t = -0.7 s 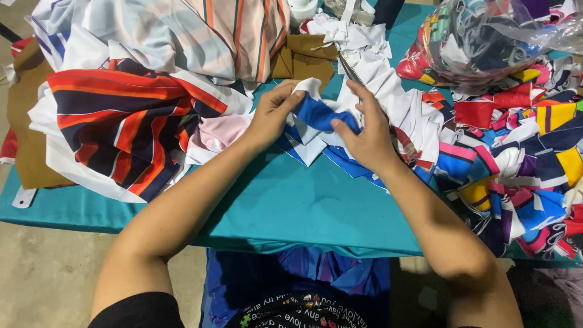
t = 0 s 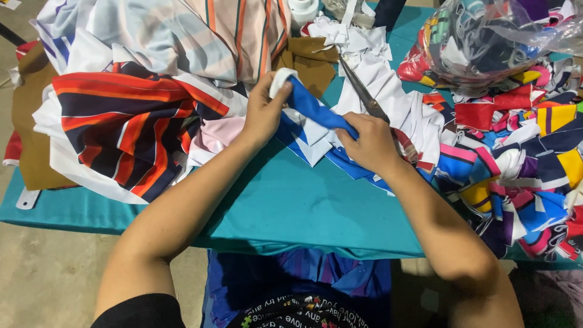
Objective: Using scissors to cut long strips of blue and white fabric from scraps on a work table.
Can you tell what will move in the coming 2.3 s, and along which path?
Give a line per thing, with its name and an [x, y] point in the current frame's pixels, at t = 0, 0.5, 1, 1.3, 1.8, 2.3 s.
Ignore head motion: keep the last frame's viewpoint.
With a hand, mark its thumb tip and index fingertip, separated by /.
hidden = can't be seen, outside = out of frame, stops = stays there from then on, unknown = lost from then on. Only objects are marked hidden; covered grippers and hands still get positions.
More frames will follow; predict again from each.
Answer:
blue and white fabric scrap: [317, 111] [336, 133] [342, 117] [347, 118] [331, 119] [326, 113]
left hand: [287, 83]/[291, 80] [321, 111]/[328, 112] [317, 40]/[318, 39] [339, 90]/[312, 106] [329, 66]/[330, 75] [308, 28]/[305, 43]
right hand: [336, 129]/[337, 129] [349, 135]/[345, 119] [338, 136]/[328, 126] [337, 125]/[342, 96] [332, 123]/[333, 105] [333, 176]/[310, 173]

